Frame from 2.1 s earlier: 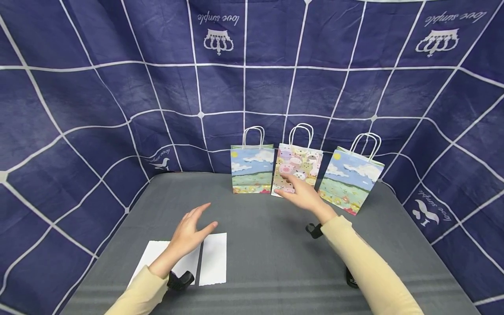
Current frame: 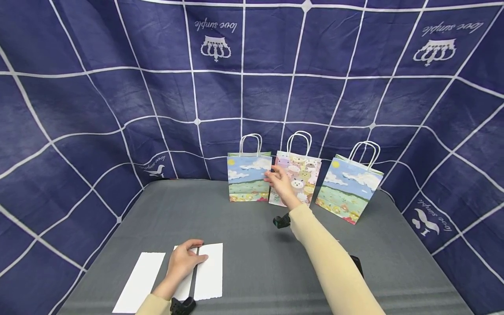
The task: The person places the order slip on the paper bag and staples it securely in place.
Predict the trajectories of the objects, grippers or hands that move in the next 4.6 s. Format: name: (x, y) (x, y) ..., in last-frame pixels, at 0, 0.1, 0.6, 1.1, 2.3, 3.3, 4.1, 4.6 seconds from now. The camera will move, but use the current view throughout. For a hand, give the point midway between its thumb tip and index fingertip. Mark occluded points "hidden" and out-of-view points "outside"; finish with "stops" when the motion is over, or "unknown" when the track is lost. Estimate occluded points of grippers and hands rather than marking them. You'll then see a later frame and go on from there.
landscape-print paper bag: (249, 179) (248, 179) (246, 179) (247, 181) (250, 189) (251, 211) (254, 227) (254, 233)
white order slip: (209, 271) (209, 271) (209, 271) (209, 270) (220, 264) (242, 220) (254, 227) (257, 229)
left hand: (199, 253) (199, 253) (199, 252) (200, 253) (214, 240) (229, 208) (237, 215) (242, 217)
right hand: (267, 170) (266, 170) (265, 173) (265, 174) (269, 180) (276, 200) (281, 214) (282, 221)

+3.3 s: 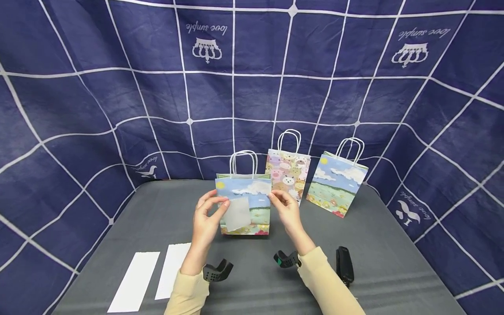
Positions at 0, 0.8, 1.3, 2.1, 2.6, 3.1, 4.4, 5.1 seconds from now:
landscape-print paper bag: (244, 206) (247, 220) (248, 226) (252, 227) (254, 229) (252, 231) (253, 235) (253, 236)
white order slip: (236, 214) (247, 220) (250, 222) (252, 223) (255, 227) (251, 228) stops
left hand: (223, 203) (231, 209) (236, 211) (240, 211) (245, 214) (235, 206) (238, 216) (238, 216)
right hand: (268, 195) (273, 208) (275, 215) (274, 207) (270, 213) (269, 216) (265, 221) (304, 223)

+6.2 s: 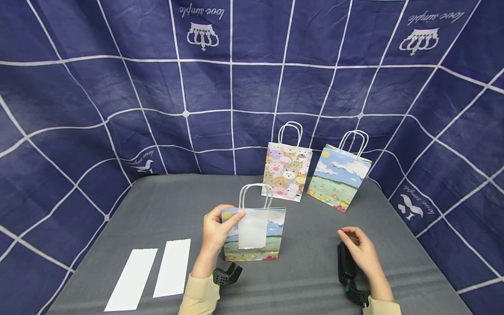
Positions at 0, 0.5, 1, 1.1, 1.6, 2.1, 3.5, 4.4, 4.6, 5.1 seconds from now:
black stapler: (346, 263) (346, 263) (346, 263) (346, 262) (342, 258) (337, 254) (309, 227) (289, 215) (284, 213) (273, 210)
right hand: (341, 233) (338, 239) (337, 245) (337, 244) (336, 239) (330, 237) (300, 208) (277, 196) (271, 195) (259, 193)

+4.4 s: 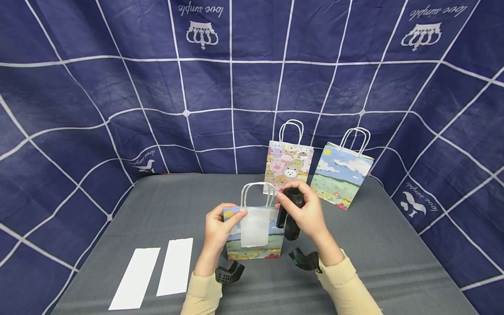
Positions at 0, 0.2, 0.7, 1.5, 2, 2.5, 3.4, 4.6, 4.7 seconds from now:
black stapler: (291, 214) (285, 212) (274, 209) (263, 199) (259, 202) (259, 203) stops
left hand: (239, 213) (239, 213) (239, 213) (238, 213) (238, 216) (239, 217) (245, 221) stops
right hand: (278, 195) (273, 193) (260, 191) (253, 181) (246, 184) (244, 187) (246, 188) (251, 186) (254, 184)

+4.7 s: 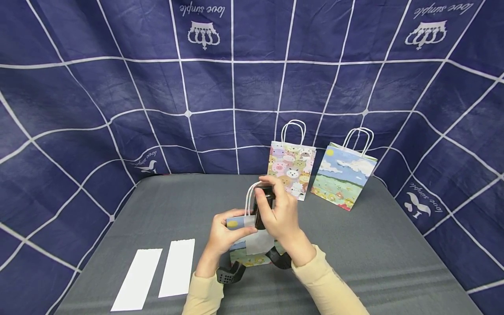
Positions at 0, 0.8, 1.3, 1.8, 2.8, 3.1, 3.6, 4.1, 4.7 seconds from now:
right hand: (256, 186) (263, 186) (276, 192) (275, 205) (262, 225) (262, 224) (261, 221) (262, 222) (267, 221)

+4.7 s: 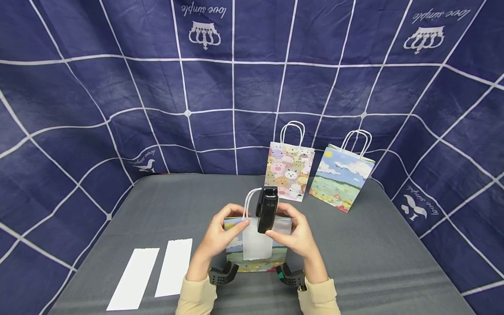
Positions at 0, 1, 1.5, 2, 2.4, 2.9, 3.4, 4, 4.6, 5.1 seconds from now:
landscape-print paper bag: (257, 244) (256, 243) (258, 243) (257, 243) (256, 244) (256, 242) (257, 242) (237, 222) (202, 204) (182, 198)
white order slip: (257, 240) (256, 236) (257, 236) (257, 237) (257, 237) (257, 235) (257, 235) (239, 216) (203, 197) (182, 189)
black stapler: (267, 209) (270, 210) (266, 208) (268, 209) (270, 213) (276, 212) (280, 205) (287, 200) (273, 215) (278, 226)
left hand: (245, 222) (240, 215) (241, 216) (242, 216) (243, 217) (242, 216) (241, 215) (217, 201) (179, 183) (155, 177)
right hand: (266, 221) (274, 214) (274, 216) (272, 216) (272, 218) (272, 216) (274, 212) (284, 210) (277, 214) (281, 225)

